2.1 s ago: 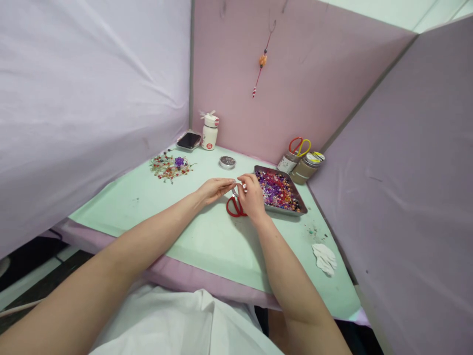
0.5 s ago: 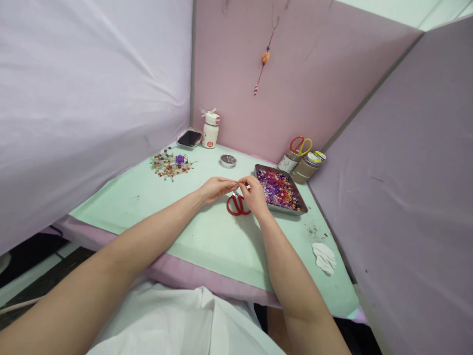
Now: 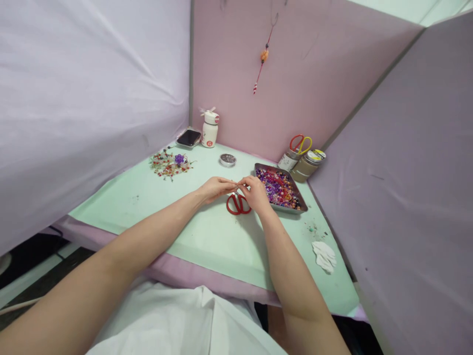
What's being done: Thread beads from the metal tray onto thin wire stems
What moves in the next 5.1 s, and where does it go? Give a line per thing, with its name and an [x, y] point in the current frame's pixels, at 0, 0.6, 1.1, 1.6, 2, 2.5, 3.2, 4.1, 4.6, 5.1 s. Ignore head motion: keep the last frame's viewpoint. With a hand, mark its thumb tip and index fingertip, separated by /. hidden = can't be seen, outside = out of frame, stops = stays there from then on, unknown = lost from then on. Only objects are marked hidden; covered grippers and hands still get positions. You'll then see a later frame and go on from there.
left hand: [239, 186]/[238, 186] [240, 190]/[240, 190] [239, 185]/[241, 183] [238, 188]/[241, 185] [239, 191]/[242, 189] [240, 189]/[241, 187] [236, 182]/[238, 179] [236, 180]/[236, 176] [238, 182]/[238, 179] [238, 182]/[232, 178]

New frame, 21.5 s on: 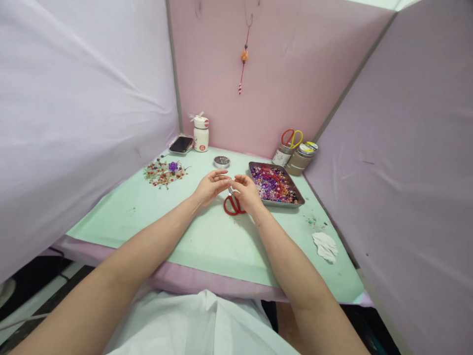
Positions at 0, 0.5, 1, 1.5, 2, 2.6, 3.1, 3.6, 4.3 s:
thin beaded wire stem: [231, 180] [228, 184] [222, 191] hidden hidden hidden hidden [225, 190] hidden
left hand: [229, 180]/[227, 172] [228, 184]/[226, 177] [215, 181]/[219, 179] [225, 191]/[229, 188] [224, 193]/[228, 194] [226, 189]/[226, 188] [225, 189]/[226, 188] [228, 185]/[227, 185] [234, 192]/[235, 196]
right hand: [232, 181]/[236, 178] [251, 173]/[254, 170] [265, 170]/[266, 166] [285, 162]/[284, 163] [280, 174]/[279, 174] [285, 183]/[287, 182] [287, 179]/[286, 180] [296, 154]/[295, 156] [223, 205]/[221, 206]

